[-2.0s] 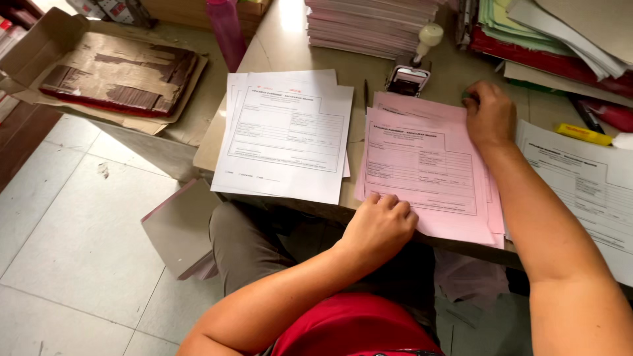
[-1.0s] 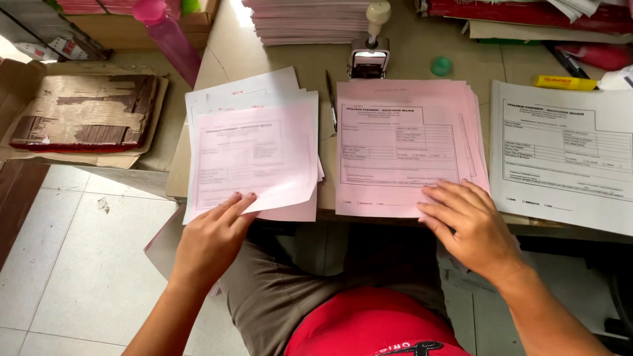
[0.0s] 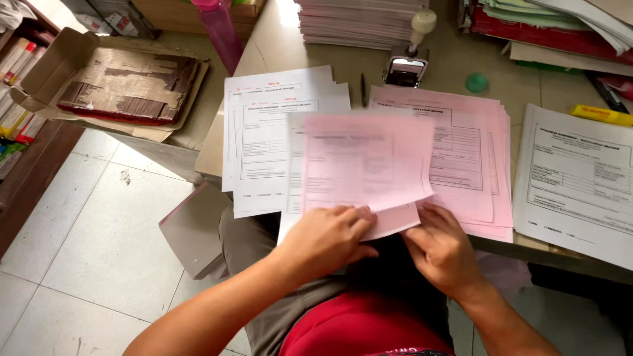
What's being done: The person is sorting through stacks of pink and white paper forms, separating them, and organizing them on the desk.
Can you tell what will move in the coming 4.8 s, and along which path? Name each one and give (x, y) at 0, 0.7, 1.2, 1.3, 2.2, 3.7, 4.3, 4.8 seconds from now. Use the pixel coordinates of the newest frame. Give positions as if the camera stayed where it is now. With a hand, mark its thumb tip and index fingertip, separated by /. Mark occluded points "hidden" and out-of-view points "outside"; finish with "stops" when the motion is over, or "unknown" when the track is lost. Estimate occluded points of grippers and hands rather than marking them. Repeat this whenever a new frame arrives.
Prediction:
stack of white and pink forms: (321, 163) (297, 146) (303, 129) (338, 148) (299, 147) (298, 149) (322, 159) (270, 110)
pink form sheet: (366, 168) (294, 153) (314, 118) (365, 141) (298, 152) (291, 154) (336, 154) (298, 129)
pink form sheet: hidden (425, 163) (390, 171) (385, 206) hidden hidden hidden hidden
left hand: (376, 254)/(369, 218) (299, 208)/(301, 204) (301, 186)/(307, 182) (361, 217)/(356, 211) (309, 209)/(308, 207) (309, 212)/(291, 221) (313, 201)/(332, 174) (234, 133)/(183, 85)
right hand: (403, 235)/(400, 229) (438, 221)/(437, 215) (405, 231)/(398, 223) (393, 236)/(388, 231) (445, 221)/(439, 214) (452, 225)/(446, 220) (442, 222)/(441, 216) (443, 222)/(442, 216)

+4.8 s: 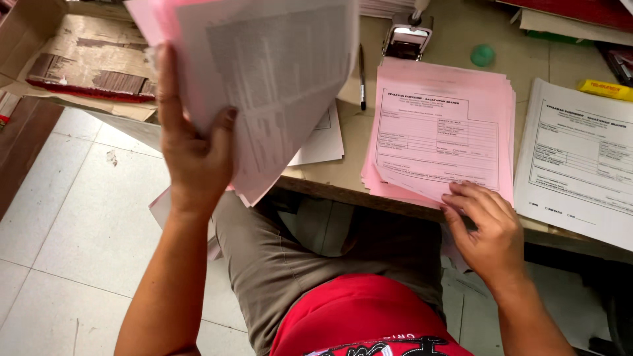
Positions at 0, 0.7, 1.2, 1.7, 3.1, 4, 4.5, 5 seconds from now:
stack of white and pink forms: (262, 84) (256, 91) (268, 98) (265, 95) (258, 103) (276, 104) (277, 101) (283, 112)
pink form sheet: (294, 107) (246, 75) (253, 53) (252, 60) (255, 103) (265, 92) (267, 94) (283, 118)
left hand: (223, 112)/(161, 55) (253, 125)/(278, 108) (252, 125)/(252, 103) (257, 139)/(265, 126) (270, 144)/(285, 135) (274, 140)/(276, 143) (281, 145)/(281, 150) (304, 184)/(297, 156)
right hand: (445, 204)/(445, 199) (443, 214)/(445, 202) (450, 50)/(461, 17) outside outside outside outside (363, 111)/(364, 81)

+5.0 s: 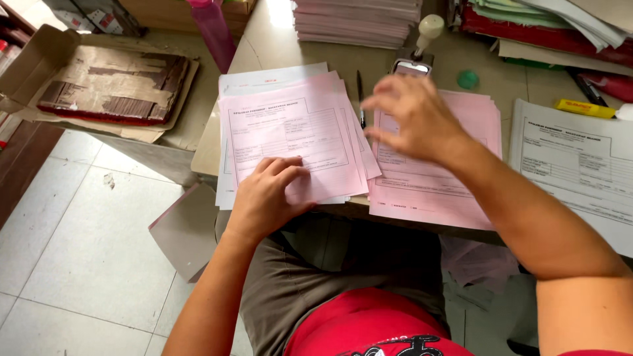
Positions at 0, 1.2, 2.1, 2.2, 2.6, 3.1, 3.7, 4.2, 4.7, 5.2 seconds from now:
stack of white and pink forms: (292, 136) (265, 122) (287, 142) (295, 147) (302, 149) (297, 151) (294, 154) (301, 163) (308, 160) (299, 150)
pink form sheet: (292, 141) (221, 74) (285, 82) (305, 104) (349, 153) (371, 164) (377, 176) (441, 171) (461, 179) (398, 182)
pink form sheet: hidden (300, 147) (320, 179) (322, 178) (337, 204) hidden hidden hidden hidden (366, 208)
left hand: (311, 203)/(305, 176) (172, 114)/(175, 94) (242, 155)/(257, 143) (256, 159)/(274, 146) (300, 180)/(297, 170) (324, 213)/(334, 217) (340, 230)/(336, 234) (305, 250)/(307, 216) (308, 232)/(294, 235) (282, 199)/(292, 189)
right hand: (366, 134)/(367, 108) (364, 191)/(354, 190) (383, 223)/(378, 219) (382, 220)/(378, 218) (380, 227)/(383, 212) (392, 202)/(413, 193) (414, 206)/(416, 198) (484, 197)/(495, 183) (499, 203)/(517, 186) (442, 202)/(445, 186)

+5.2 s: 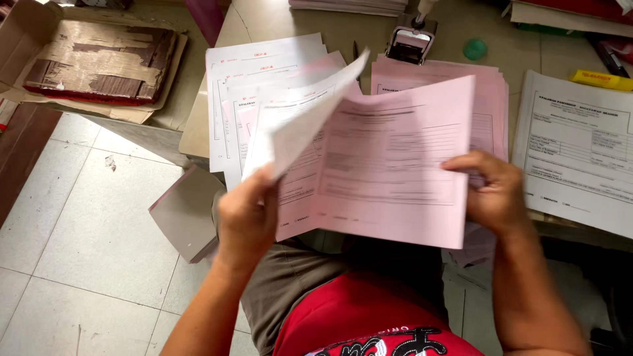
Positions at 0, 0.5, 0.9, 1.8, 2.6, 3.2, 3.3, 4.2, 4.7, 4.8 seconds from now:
stack of white and pink forms: (287, 129) (308, 146) (310, 130) (302, 137) (288, 129) (252, 96) (268, 101) (243, 94) (239, 101) (251, 110)
pink form sheet: (396, 163) (367, 104) (354, 106) hidden hidden hidden hidden hidden hidden hidden
pink form sheet: (302, 198) (302, 198) (302, 198) (337, 178) (448, 141) (357, 152) (338, 156) (307, 135) hidden hidden
pink form sheet: hidden hidden hidden hidden hidden hidden hidden hidden (339, 163) (365, 159)
left hand: (270, 181)/(280, 171) (314, 200)/(332, 181) (302, 174)/(323, 169) (284, 169)/(307, 142) (297, 199)/(302, 198) (221, 132)/(257, 105) (282, 139)/(287, 124) (183, 139)/(199, 110) (194, 150)/(215, 125) (239, 154)/(248, 165)
right hand: (441, 183)/(445, 167) (385, 181)/(410, 131) (386, 170)/(392, 137) (366, 214)/(368, 175) (542, 187)/(505, 171) (437, 177)/(406, 167) (397, 174)/(382, 168) (362, 195)/(364, 164) (410, 189)/(403, 189) (443, 193)/(430, 181)

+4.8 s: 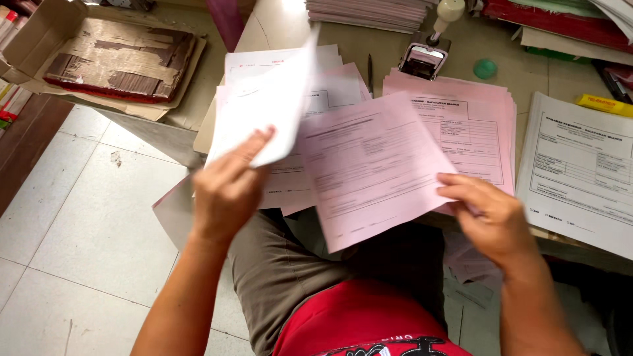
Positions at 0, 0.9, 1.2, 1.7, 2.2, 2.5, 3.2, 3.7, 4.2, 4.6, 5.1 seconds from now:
stack of white and pink forms: (272, 114) (301, 125) (326, 138) (305, 127) (283, 100) (292, 123) (268, 95) (226, 71) (248, 76) (212, 62) (243, 73)
pink form sheet: (376, 168) (426, 158) (383, 175) (340, 162) hidden hidden hidden hidden hidden hidden hidden
pink form sheet: hidden hidden hidden hidden (370, 154) (439, 162) (413, 153) (329, 127) (324, 88) (355, 12) (286, 94)
left hand: (258, 155)/(265, 167) (271, 154)/(273, 145) (350, 196)/(347, 192) (297, 167)/(311, 140) (282, 143)/(289, 144) (293, 181)/(299, 177) (239, 126)/(230, 104) (255, 122)/(271, 120) (205, 95)/(216, 58) (161, 89)/(157, 44) (214, 94)/(235, 81)
right hand: (452, 206)/(439, 193) (510, 196)/(493, 187) (403, 183)/(402, 182) (359, 196)/(370, 148) (424, 181)/(411, 180) (526, 188)/(497, 175) (473, 188)/(464, 173) (350, 161)/(343, 159) (333, 74)/(322, 67) outside (311, 123)/(301, 117)

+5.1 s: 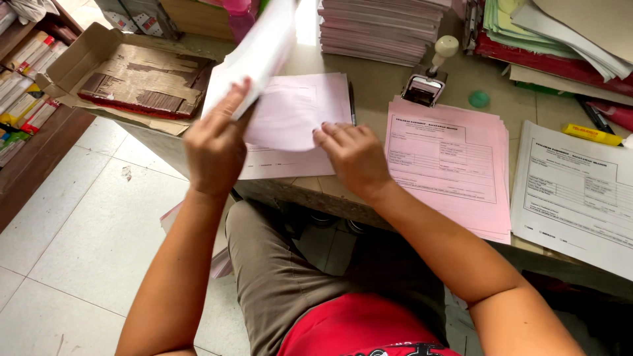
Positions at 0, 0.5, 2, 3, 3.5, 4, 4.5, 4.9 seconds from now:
stack of white and pink forms: (267, 94) (285, 121) (270, 103) (271, 51) (273, 80) (277, 72) (283, 82) (279, 86)
left hand: (241, 111)/(260, 101) (311, 187)/(312, 147) (243, 146)/(244, 142) (214, 68)/(174, 48) (231, 94)/(209, 82) (235, 104)/(209, 86) (234, 123)/(255, 104) (239, 100)/(194, 78)
right hand: (322, 140)/(314, 134) (356, 117)/(348, 112) (324, 75)/(307, 69) (325, 35)/(330, 10) (318, 72)/(317, 52) (332, 70)/(332, 63) (364, 57)/(321, 84) (323, 105)/(324, 82)

